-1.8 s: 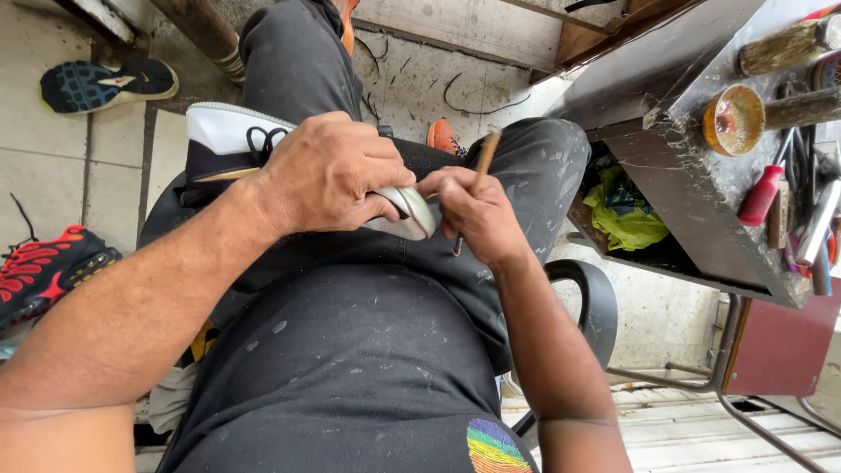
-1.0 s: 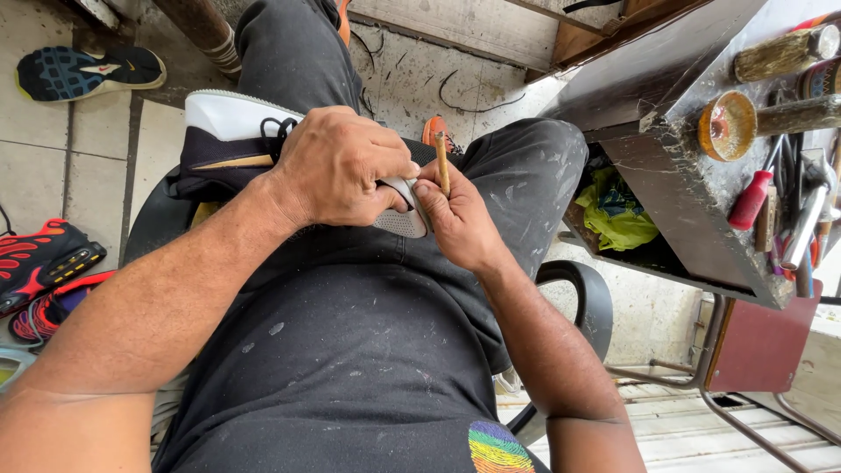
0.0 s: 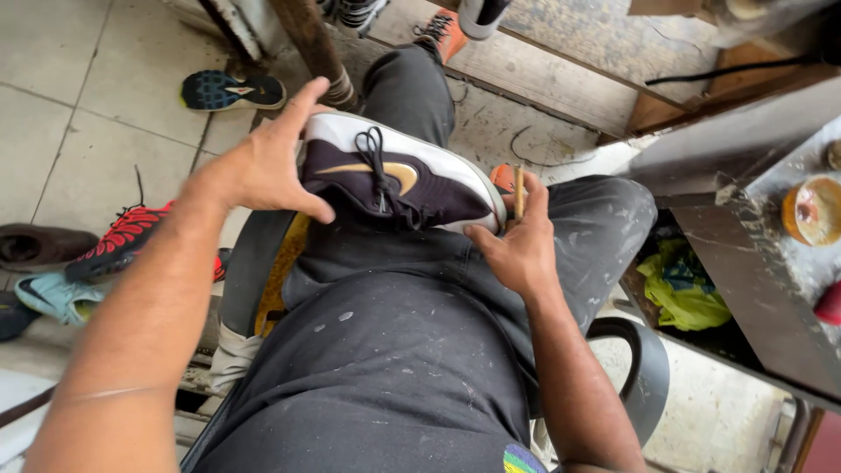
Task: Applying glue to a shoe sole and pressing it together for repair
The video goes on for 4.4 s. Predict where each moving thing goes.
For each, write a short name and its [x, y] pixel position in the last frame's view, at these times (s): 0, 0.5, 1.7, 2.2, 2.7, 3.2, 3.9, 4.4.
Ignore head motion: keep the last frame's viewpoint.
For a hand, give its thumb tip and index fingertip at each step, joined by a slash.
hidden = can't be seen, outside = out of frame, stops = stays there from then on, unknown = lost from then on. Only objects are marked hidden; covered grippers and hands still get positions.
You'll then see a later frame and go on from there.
black and white Nike sneaker: [398, 175] [406, 203] [456, 112] [305, 92] [461, 113] [480, 133] [496, 119] [522, 143]
wooden-handled glue brush: [519, 197] [568, 206] [643, 240] [596, 241] [567, 235] [572, 237] [590, 228] [626, 229]
left hand: [327, 223]/[320, 77] [373, 224]/[374, 102] [358, 142]/[343, 106] [338, 147]/[405, 153] [403, 186]/[464, 188] [433, 195]/[470, 197] [443, 204]/[476, 201] [452, 224]/[470, 200]
right hand: [469, 229]/[516, 174] [504, 223]/[523, 184] [579, 238]/[598, 222] [546, 239]/[551, 245] [514, 223]/[524, 249] [501, 230]/[545, 257] [534, 224]/[563, 252] [568, 220]/[590, 208]

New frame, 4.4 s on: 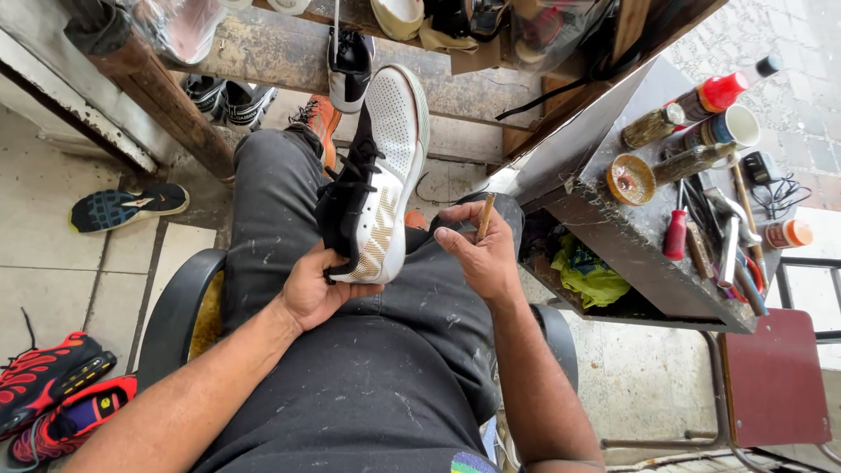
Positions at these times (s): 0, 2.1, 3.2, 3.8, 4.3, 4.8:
black and white Nike sneaker: [378, 177] [299, 55] stops
wooden-handled glue brush: [484, 223] hidden [607, 247] [619, 262] [665, 247] [552, 237]
black sneaker with pink accents and loose sole: hidden outside outside outside [502, 194] [437, 240]
left hand: [349, 260]/[360, 236] [276, 89]/[247, 90] [656, 46]/outside outside [441, 246]/[432, 237] [361, 253]/[350, 263]
right hand: [438, 229]/[454, 216] [502, 184]/[495, 203] [602, 228]/[555, 224] [613, 227]/[574, 206] [645, 231]/[658, 185] [508, 244]/[545, 190]

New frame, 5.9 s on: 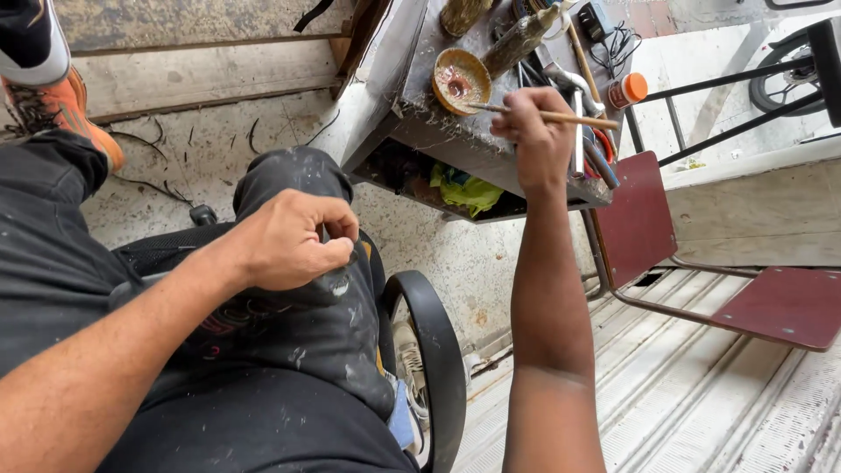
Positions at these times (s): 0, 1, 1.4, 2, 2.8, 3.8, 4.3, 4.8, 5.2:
wooden-handled glue brush: [545, 116] [525, 73] [532, 95] [466, 279] [444, 289] [431, 312] [442, 304] [451, 308] [454, 291]
black sneaker with pink accents and loose sole: [243, 300] [251, 300] [243, 300] [256, 304] [262, 303] [253, 307] [211, 288] [213, 285] [216, 283]
right hand: [513, 94]/[510, 104] [495, 77]/[496, 74] [509, 86]/[518, 84] [437, 287]/[455, 284] [408, 277]/[420, 284] [392, 311]/[405, 315] [396, 308]/[412, 310] [401, 310]/[417, 315] [407, 284]/[420, 287]

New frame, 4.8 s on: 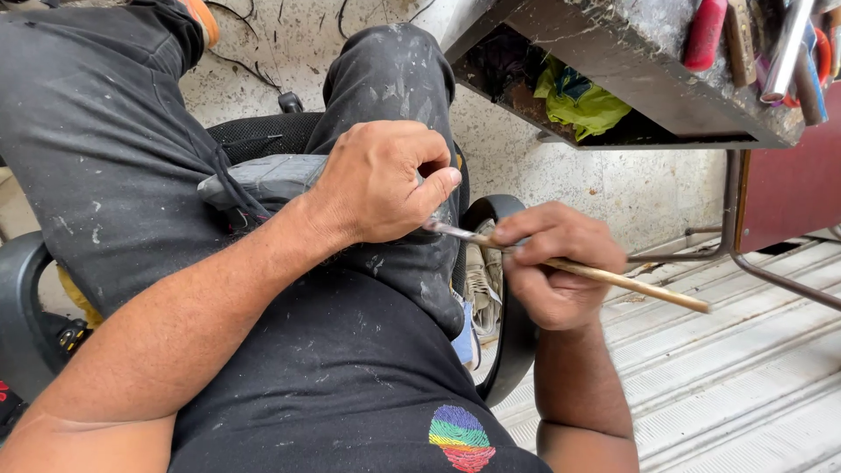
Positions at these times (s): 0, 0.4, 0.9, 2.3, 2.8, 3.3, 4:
wooden-handled glue brush: [565, 264] [572, 242] [544, 260] outside outside [641, 199] [461, 420]
black sneaker with pink accents and loose sole: [296, 188] [300, 187] [311, 205] [351, 206] [314, 205] [242, 238] [244, 295]
left hand: [451, 169]/[435, 177] [446, 163]/[435, 177] [437, 155]/[431, 171] [387, 144]/[394, 132] [327, 140]/[332, 123] [245, 149]/[246, 141] [254, 212]/[262, 201]
right hand: [499, 254]/[519, 263] [512, 223]/[528, 230] [504, 228]/[510, 247] outside outside [600, 186]/[641, 188] [364, 383]/[403, 405]

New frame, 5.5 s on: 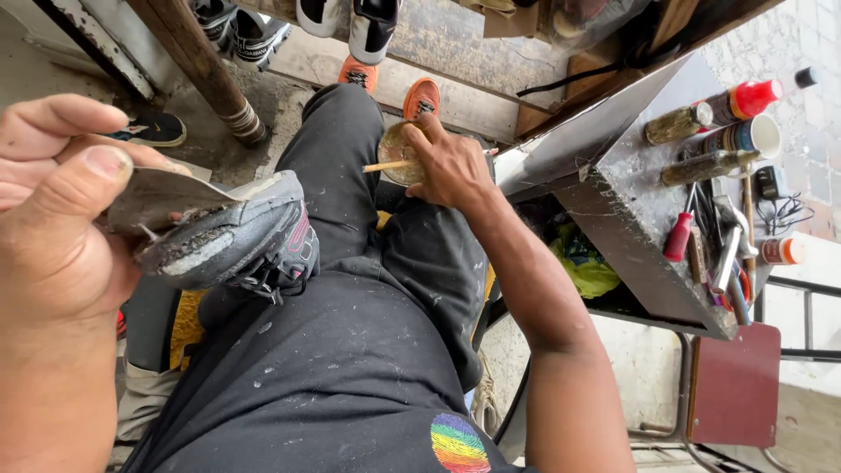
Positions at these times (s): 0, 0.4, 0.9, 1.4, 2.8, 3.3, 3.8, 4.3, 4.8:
wooden-handled glue brush: [410, 163] [421, 171] [479, 141] [445, 162] [510, 310] [538, 297] [542, 265] [491, 325] [567, 267]
black sneaker with pink accents and loose sole: [236, 236] [235, 238] [251, 236] [269, 236] [305, 256] [306, 253] [311, 250] [318, 260] [301, 274]
left hand: [115, 162]/[113, 121] [148, 164]/[152, 126] [178, 161]/[182, 129] [220, 168]/[221, 136] [306, 178]/[306, 159] [303, 176]/[301, 157] [308, 175]/[303, 154] [325, 187]/[320, 167] [303, 209]/[322, 205]
right hand: [408, 196]/[407, 130] [403, 199]/[414, 143] [459, 130]/[445, 138] [424, 159]/[421, 159] [426, 299]/[454, 298] [459, 283]/[488, 286] [474, 246]/[508, 253] [390, 289]/[418, 293] [519, 237]/[538, 259]

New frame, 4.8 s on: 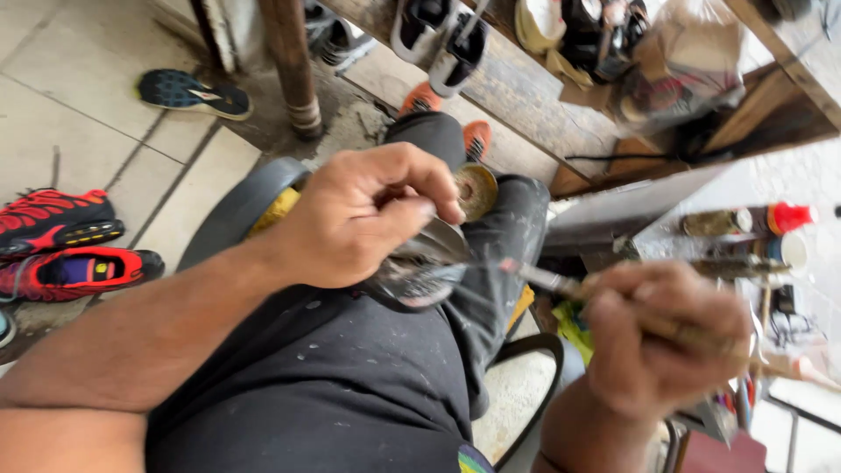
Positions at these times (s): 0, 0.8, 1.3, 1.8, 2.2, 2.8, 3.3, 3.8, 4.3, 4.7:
wooden-handled glue brush: [664, 322] [517, 187] [525, 185] [630, 329] [628, 367] [676, 271] [504, 183] [580, 218] [652, 343] [584, 349]
black sneaker with pink accents and loose sole: [414, 267] [416, 236] [423, 239] [414, 258] [415, 261] [410, 258] [406, 244] [415, 255] [411, 268] [411, 264]
left hand: [431, 209]/[453, 209] [391, 192]/[415, 183] [399, 196]/[425, 185] [418, 202]/[448, 208] [421, 205]/[450, 210] [411, 206]/[438, 206] [393, 195]/[419, 188] [414, 198]/[442, 197] [422, 205]/[455, 211] [428, 201]/[451, 182]
right hand: [613, 284]/[639, 308] [482, 186]/[489, 186] [493, 191]/[503, 189] [549, 312]/[585, 306] [549, 331]/[569, 345] [608, 225]/[629, 230] [480, 184]/[491, 185] [556, 213]/[569, 213] [564, 310]/[599, 317] [526, 301]/[536, 320]

